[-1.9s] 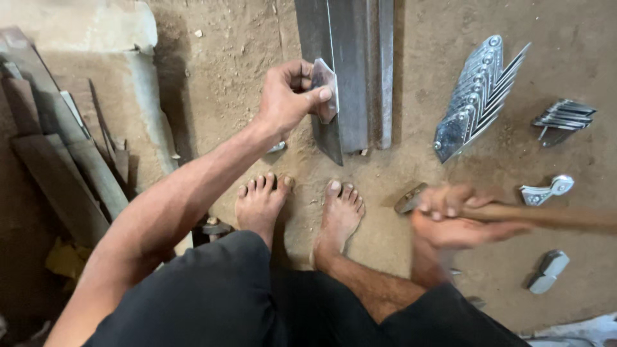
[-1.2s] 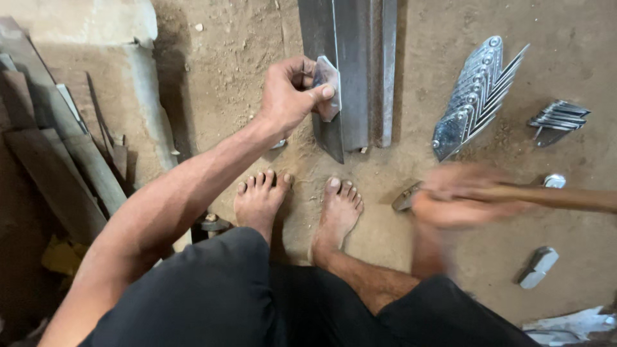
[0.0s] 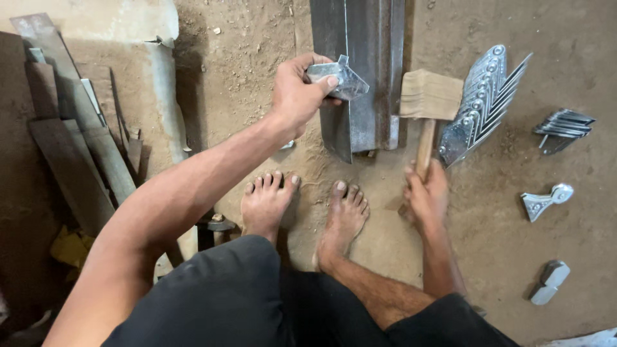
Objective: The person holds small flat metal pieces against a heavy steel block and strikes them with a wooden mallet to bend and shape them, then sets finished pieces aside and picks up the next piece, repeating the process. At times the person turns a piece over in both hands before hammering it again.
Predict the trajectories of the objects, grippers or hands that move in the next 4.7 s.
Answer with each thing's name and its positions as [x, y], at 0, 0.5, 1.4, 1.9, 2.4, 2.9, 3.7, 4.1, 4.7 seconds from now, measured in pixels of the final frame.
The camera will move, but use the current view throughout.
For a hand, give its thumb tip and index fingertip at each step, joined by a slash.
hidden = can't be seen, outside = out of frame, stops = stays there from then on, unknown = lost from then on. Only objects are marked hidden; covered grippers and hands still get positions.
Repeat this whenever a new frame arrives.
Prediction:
wooden mallet: [429, 108] [555, 280] [434, 95] [577, 256] [427, 118] [427, 118] [588, 128] [570, 101] [430, 78]
small metal plate: [339, 81] [341, 80] [338, 80] [337, 79] [339, 92] [341, 106] [344, 89] [347, 89] [342, 90]
left hand: [335, 77]/[336, 66] [337, 77]/[338, 67] [339, 78]/[338, 69] [340, 78]/[338, 68] [366, 162]/[377, 153] [340, 110]/[345, 107] [338, 93]/[343, 91] [338, 94]/[343, 90] [338, 90]/[342, 84]
right hand: [409, 172]/[418, 167] [494, 252]/[515, 241] [404, 168]/[414, 163] [444, 190]/[448, 180] [387, 184]/[408, 170] [415, 156]/[432, 149] [509, 217]/[495, 202] [479, 181]/[465, 166] [418, 151]/[410, 164]

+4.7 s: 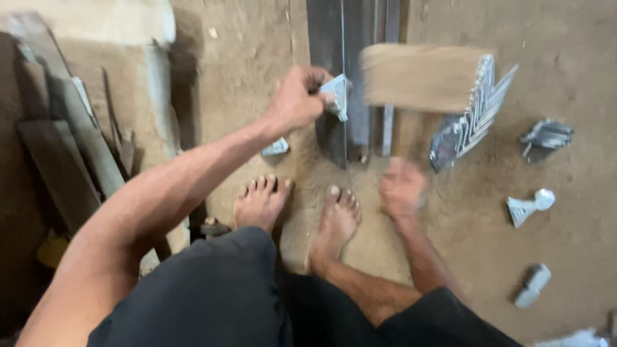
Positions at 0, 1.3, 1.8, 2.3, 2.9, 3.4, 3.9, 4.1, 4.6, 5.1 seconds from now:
wooden mallet: [421, 85] [567, 280] [481, 42] [499, 107] [414, 117] [413, 120] [411, 113] stops
small metal plate: [335, 94] [331, 84] [325, 78] [270, 132] hidden hidden hidden hidden hidden hidden
small metal plate: hidden hidden hidden hidden hidden hidden outside [343, 182] [341, 195] outside
left hand: [332, 94]/[336, 89] [328, 85]/[319, 83] [318, 80]/[312, 73] [277, 140]/[262, 118] outside outside [262, 0]/outside [331, 180]/[350, 149] [330, 184]/[347, 161] outside
right hand: [409, 156]/[401, 168] [467, 220]/[451, 215] [423, 187]/[424, 167] [435, 140]/[434, 139] [394, 178]/[412, 169] [394, 180]/[410, 172] [380, 176]/[419, 152] [322, 214]/[359, 148] [315, 217]/[335, 169] [347, 164]/[380, 122]

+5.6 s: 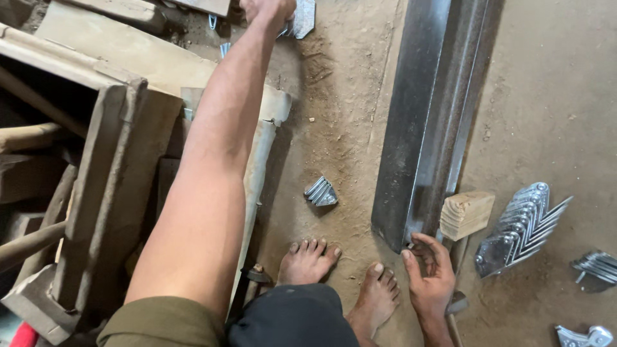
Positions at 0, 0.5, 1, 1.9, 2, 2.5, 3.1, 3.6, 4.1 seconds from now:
small metal plate: hidden hidden hidden [345, 141] [344, 141] [395, 257] [397, 261] [405, 271] [380, 173]
stack of flat metal blanks: [300, 17] [300, 18] [302, 18] [354, 155] [354, 155] [349, 153] stops
left hand: [291, 2]/outside [307, 7]/[295, 5] [313, 4]/[304, 3] [339, 151]/[338, 130] [339, 152]/[339, 129] [390, 240]/[398, 231] [394, 273]/[406, 242] [394, 261]/[404, 248] [377, 172]/[381, 154]
right hand: [406, 254]/[419, 236] [410, 255]/[419, 239] [410, 256]/[418, 240] [410, 259]/[418, 246] [409, 260]/[418, 248] [385, 294]/[428, 247] [373, 281]/[400, 240] [377, 294]/[406, 237] [441, 267]/[460, 267]

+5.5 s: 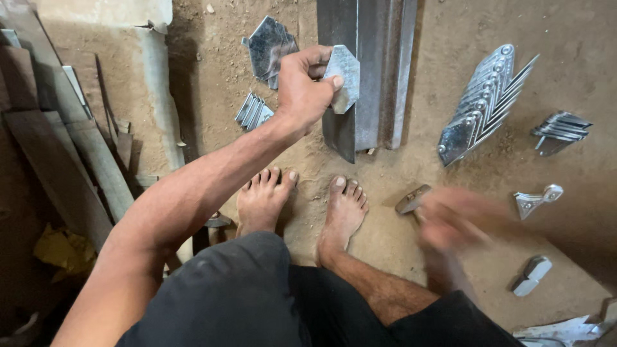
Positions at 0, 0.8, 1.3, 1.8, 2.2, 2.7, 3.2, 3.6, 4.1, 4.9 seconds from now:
wooden mallet: [569, 249] [524, 62] [553, 222] [444, 84] [490, 78] [549, 109] [440, 102] [436, 102] [477, 121] [570, 232]
small metal plate: [342, 78] [341, 79] [339, 81] [339, 80] [339, 79] [340, 82] [352, 114] [361, 140] [342, 74] [345, 75]
left hand: [339, 79]/[345, 56] [338, 79]/[341, 56] [338, 79]/[341, 62] [341, 76]/[341, 61] [340, 77]/[342, 60] [343, 85]/[341, 68] [353, 160]/[386, 139] [348, 129]/[354, 118] [338, 69]/[340, 57] [341, 66]/[343, 55]
right hand: [451, 197]/[441, 189] [446, 186]/[443, 174] [470, 209]/[441, 190] [427, 163]/[413, 177] [454, 156]/[431, 175] [428, 167]/[423, 157] [407, 177]/[421, 162] [379, 162]/[393, 140] [413, 181]/[432, 171] [424, 188]/[426, 185]

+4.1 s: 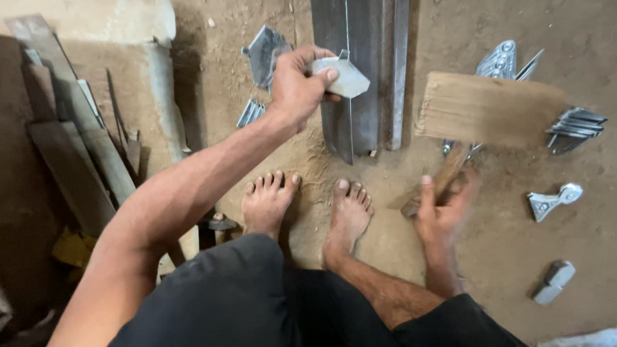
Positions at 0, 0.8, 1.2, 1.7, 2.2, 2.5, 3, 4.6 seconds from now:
wooden mallet: [482, 118] [582, 228] [445, 89] [584, 247] [444, 109] [444, 109] [438, 104] [458, 60]
small metal plate: [341, 77] [344, 77] [340, 75] [338, 76] [359, 113] [373, 139] [346, 83] [343, 83]
left hand: [337, 72]/[338, 60] [339, 69]/[341, 58] [338, 70]/[340, 59] [339, 71]/[340, 61] [365, 167]/[392, 150] [357, 155]/[366, 133] [338, 88]/[340, 88] [338, 86]/[340, 82]
right hand: [419, 181]/[439, 171] [429, 188]/[431, 185] [432, 168]/[427, 171] [443, 184]/[440, 176] [378, 187]/[393, 171] [378, 159]/[381, 154] [435, 166]/[455, 157] [440, 161]/[427, 167]

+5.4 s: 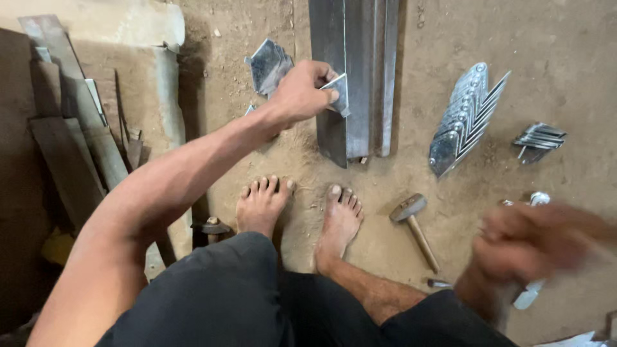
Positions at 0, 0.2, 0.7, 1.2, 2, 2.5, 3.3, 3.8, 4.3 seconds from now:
wooden mallet: [596, 229] [577, 290] [475, 59] [407, 82] [411, 88] [411, 88] [411, 88] [419, 80] [433, 104]
small metal plate: [336, 94] [328, 81] [330, 83] [328, 81] [256, 131] [250, 131] hidden hidden hidden
row of nested metal brackets: [465, 118] [465, 118] [465, 118] [465, 118] [473, 129] [479, 142] [534, 85] stops
small metal plate: hidden hidden hidden hidden hidden hidden hidden [266, 56] [335, 184]
left hand: [335, 98]/[338, 91] [326, 85]/[323, 75] [329, 85]/[325, 80] [329, 81]/[325, 73] [256, 127]/[233, 114] [249, 131]/[227, 116] [242, 71]/[232, 59] [263, 68]/[253, 40] [329, 178]/[339, 156]
right hand: [503, 217]/[516, 217] [489, 248]/[529, 256] [418, 150]/[407, 164] [391, 154]/[381, 172] [450, 105]/[495, 68] [444, 159]/[481, 136] [373, 137]/[407, 115] [396, 139]/[401, 143] [310, 207]/[329, 153]

